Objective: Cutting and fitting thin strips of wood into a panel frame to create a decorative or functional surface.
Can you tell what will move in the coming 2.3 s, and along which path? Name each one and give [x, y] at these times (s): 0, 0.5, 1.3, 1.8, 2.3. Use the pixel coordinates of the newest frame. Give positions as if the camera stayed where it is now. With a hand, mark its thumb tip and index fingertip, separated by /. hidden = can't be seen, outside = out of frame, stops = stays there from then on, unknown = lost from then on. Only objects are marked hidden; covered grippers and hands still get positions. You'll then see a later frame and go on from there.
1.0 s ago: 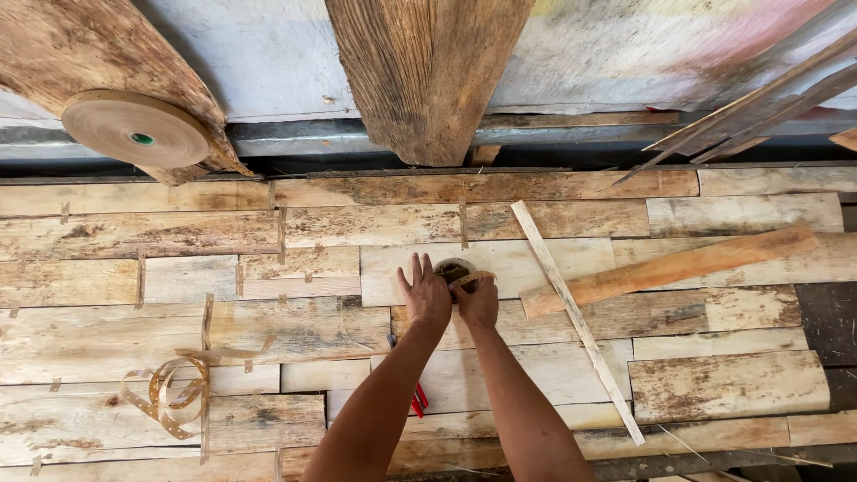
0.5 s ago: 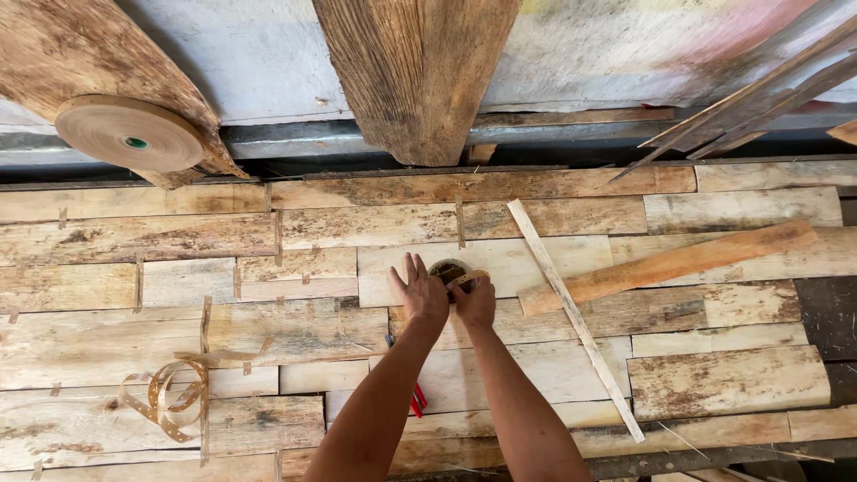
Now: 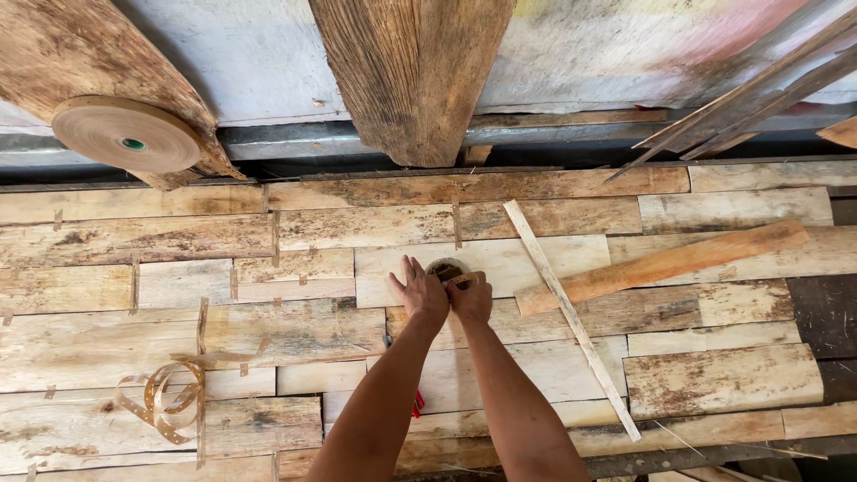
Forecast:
short strip of brown perforated paper tape: [461, 278] [448, 283] [439, 315] stops
left hand: [443, 288]/[426, 285] [444, 305]/[433, 311] [432, 345]/[425, 351] [428, 351]/[426, 360] [425, 351]/[421, 358]
right hand: [442, 283]/[470, 277] [443, 279]/[467, 278] [446, 281]/[469, 280] [449, 281]/[469, 276] [467, 269]/[481, 265]

